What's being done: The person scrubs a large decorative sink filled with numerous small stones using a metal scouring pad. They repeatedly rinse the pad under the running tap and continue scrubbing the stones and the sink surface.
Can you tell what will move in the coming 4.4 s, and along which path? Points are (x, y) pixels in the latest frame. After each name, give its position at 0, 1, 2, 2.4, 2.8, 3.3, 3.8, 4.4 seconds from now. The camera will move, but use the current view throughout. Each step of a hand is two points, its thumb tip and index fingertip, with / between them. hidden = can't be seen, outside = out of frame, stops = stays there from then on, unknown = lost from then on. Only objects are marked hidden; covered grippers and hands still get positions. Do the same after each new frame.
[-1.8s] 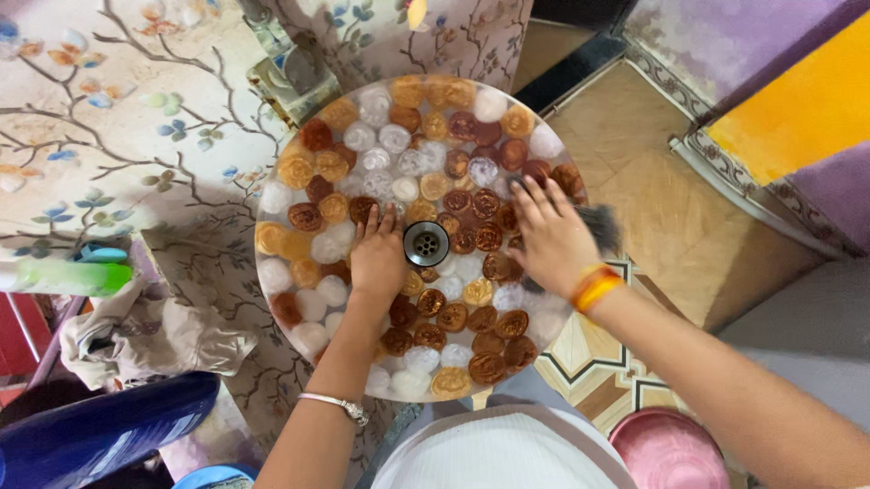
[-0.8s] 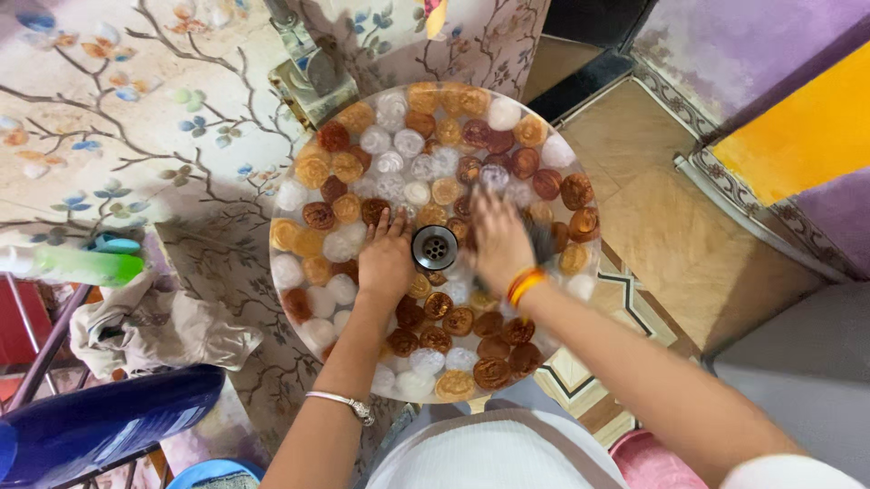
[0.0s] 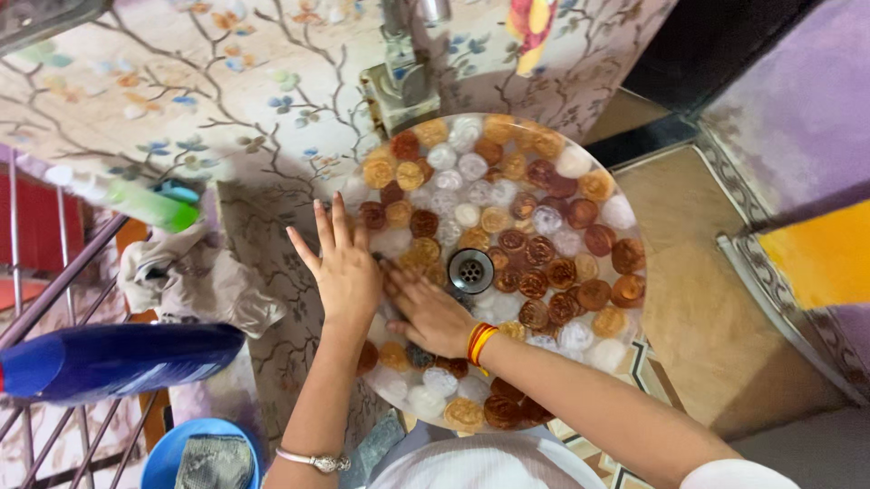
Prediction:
steel wool scouring pad: (412, 326) (450, 218) (467, 241) (501, 104) (473, 126) (460, 120) (476, 124) (469, 120)
left hand: (358, 256)/(357, 218) (362, 258)/(338, 249) (367, 254)/(342, 242) (409, 224)/(359, 206) (454, 127)/(423, 134) (427, 106)/(415, 114) (415, 111)/(411, 119) (415, 135)/(409, 127)
right hand: (391, 316)/(390, 266) (399, 238)/(388, 190) (448, 210)/(432, 199) (472, 68)/(451, 61) (449, 89)/(427, 94) (437, 80)/(418, 86) (447, 81)/(432, 84) (442, 79)/(423, 82)

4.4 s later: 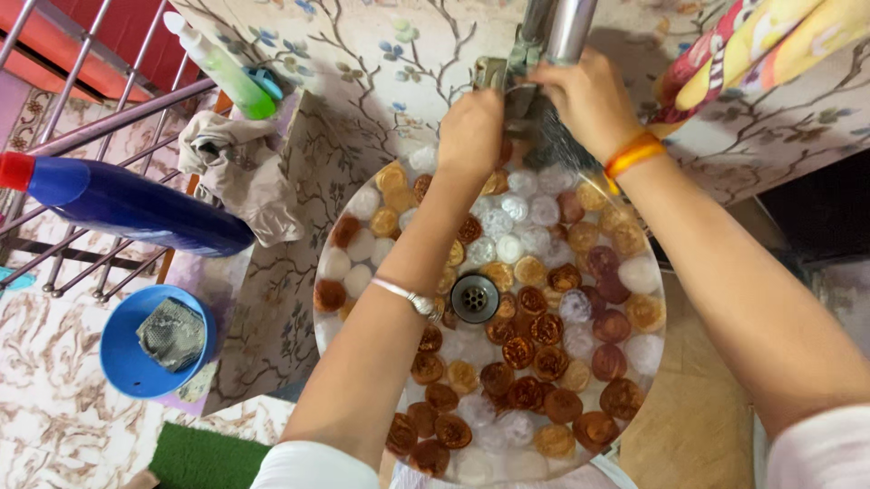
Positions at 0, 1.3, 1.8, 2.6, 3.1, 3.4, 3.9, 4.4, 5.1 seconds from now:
steel wool scouring pad: (555, 139) (524, 152) (530, 153) (526, 174) (523, 172) (525, 175) (520, 177) (521, 179) (518, 172)
left hand: (495, 125)/(493, 114) (511, 102)/(505, 97) (507, 115)/(502, 114) (503, 119)/(501, 121) (504, 113)/(499, 115) (504, 116)/(500, 117) (502, 115)/(499, 117) (503, 119)/(497, 123) (502, 111)/(495, 117)
right hand: (549, 83)/(528, 77) (527, 113)/(529, 110) (523, 117)/(529, 117) stops

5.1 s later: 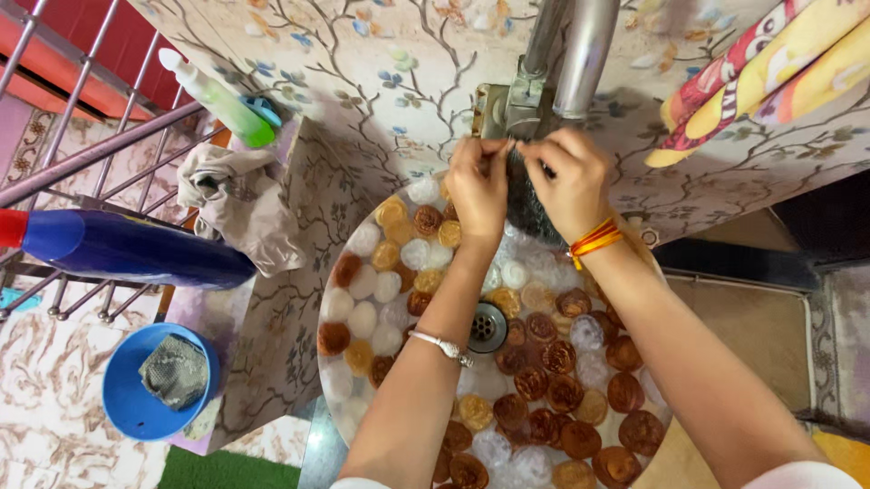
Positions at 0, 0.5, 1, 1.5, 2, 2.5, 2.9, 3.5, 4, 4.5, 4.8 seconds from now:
steel wool scouring pad: (525, 198) (523, 195) (525, 189) (523, 199) (525, 186) (527, 196) (528, 189) (527, 196) (530, 197) (560, 178) (554, 170)
left hand: (506, 136)/(499, 143) (503, 141)/(495, 148) (504, 136)/(498, 140) (505, 136)/(499, 140) (507, 136)/(499, 142) (512, 123)/(501, 131) (511, 133)/(500, 140) (509, 140)/(498, 147) (509, 143)/(498, 149) (541, 137)/(510, 117) (533, 140)/(503, 109)
right hand: (527, 147)/(532, 147) (522, 151)/(526, 149) (530, 146)/(535, 145) (527, 150)/(534, 151) (531, 143)/(537, 142) (531, 145)/(537, 140) (533, 148)/(538, 143) (530, 152)/(537, 152) (535, 152)/(542, 153) (567, 112)/(561, 93) (544, 113)/(530, 101)

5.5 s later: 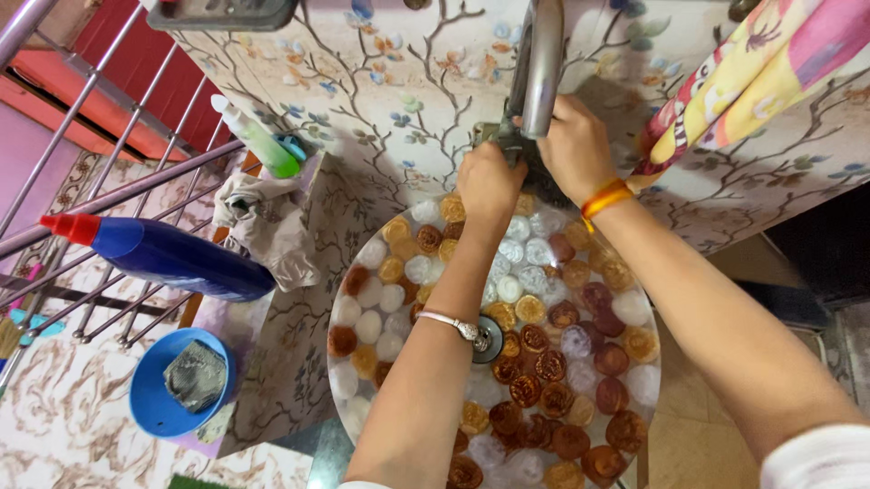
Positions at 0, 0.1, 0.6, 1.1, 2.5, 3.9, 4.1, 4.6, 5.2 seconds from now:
steel wool scouring pad: (541, 177) (547, 173) (579, 149) (527, 59) (516, 50) (519, 28) (506, 48) (511, 69) (507, 75)
left hand: (522, 166)/(498, 162) (522, 163)/(497, 161) (498, 120)/(494, 107) (521, 106)/(515, 74) (501, 83)/(504, 57) (492, 62)/(499, 64) (494, 87)/(498, 81) (496, 99)/(502, 82) (499, 96)/(502, 89)
right hand: (534, 123)/(528, 117) (552, 118)/(547, 109) (600, 71)/(560, 64) outside (544, 79)/(546, 57) (564, 57)/(559, 33) (536, 83)/(540, 70) (531, 98)/(533, 82) (529, 88)/(532, 81)

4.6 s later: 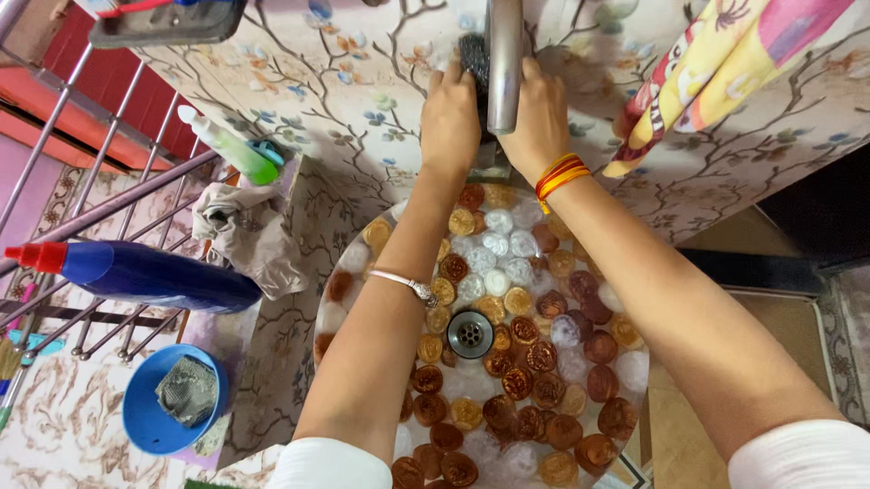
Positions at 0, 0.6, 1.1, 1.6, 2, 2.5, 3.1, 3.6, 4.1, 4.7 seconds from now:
steel wool scouring pad: (476, 68) (473, 74) (476, 62) (479, 120) (434, 256) (445, 319) (416, 332) (412, 374) (433, 382) (404, 367)
left hand: (464, 100)/(468, 82) (467, 96)/(470, 88) (461, 94)/(466, 94) (455, 131)/(459, 126) (411, 281)/(404, 268) (430, 325)/(432, 319) (408, 354)/(409, 347) (399, 388)/(397, 380) (418, 392)/(416, 380) (387, 371)/(384, 350)
right hand: (498, 98)/(499, 81) (494, 88)/(497, 80) (495, 91)/(500, 77) (504, 128)/(503, 124) (466, 274)/(462, 248) (456, 312)/(444, 303) (433, 350)/(419, 339) (414, 386)/(399, 358) (445, 388)/(429, 373) (412, 359)/(388, 342)

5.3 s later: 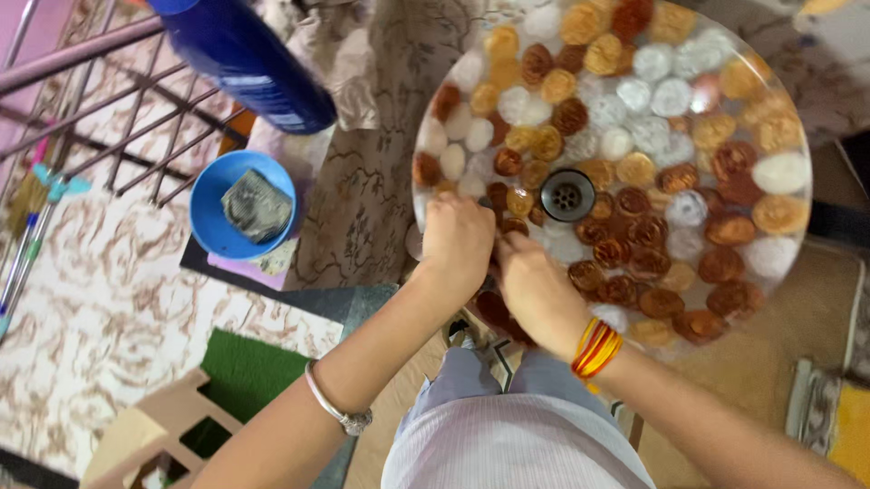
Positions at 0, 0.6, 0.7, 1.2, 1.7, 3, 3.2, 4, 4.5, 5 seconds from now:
steel wool scouring pad: (496, 261) (484, 289) (522, 318) (538, 304) (564, 283) (284, 299) (237, 292) (253, 260) (224, 284) (224, 284)
left hand: (467, 239)/(466, 227) (470, 266)/(469, 267) (497, 297)/(498, 296) (514, 276)/(515, 277) (535, 269)/(533, 265) (286, 289)/(284, 282) (254, 289)/(253, 285) (286, 264)/(268, 251) (363, 187)/(334, 174) (611, 46)/(588, 50)
right hand: (503, 272)/(495, 250) (512, 300)/(505, 260) (540, 317)/(530, 295) (551, 291)/(552, 298) (577, 283)/(576, 278) (330, 286)/(292, 257) (285, 284)/(248, 261) (303, 253)/(272, 222) (384, 169)/(378, 155) (623, 36)/outside

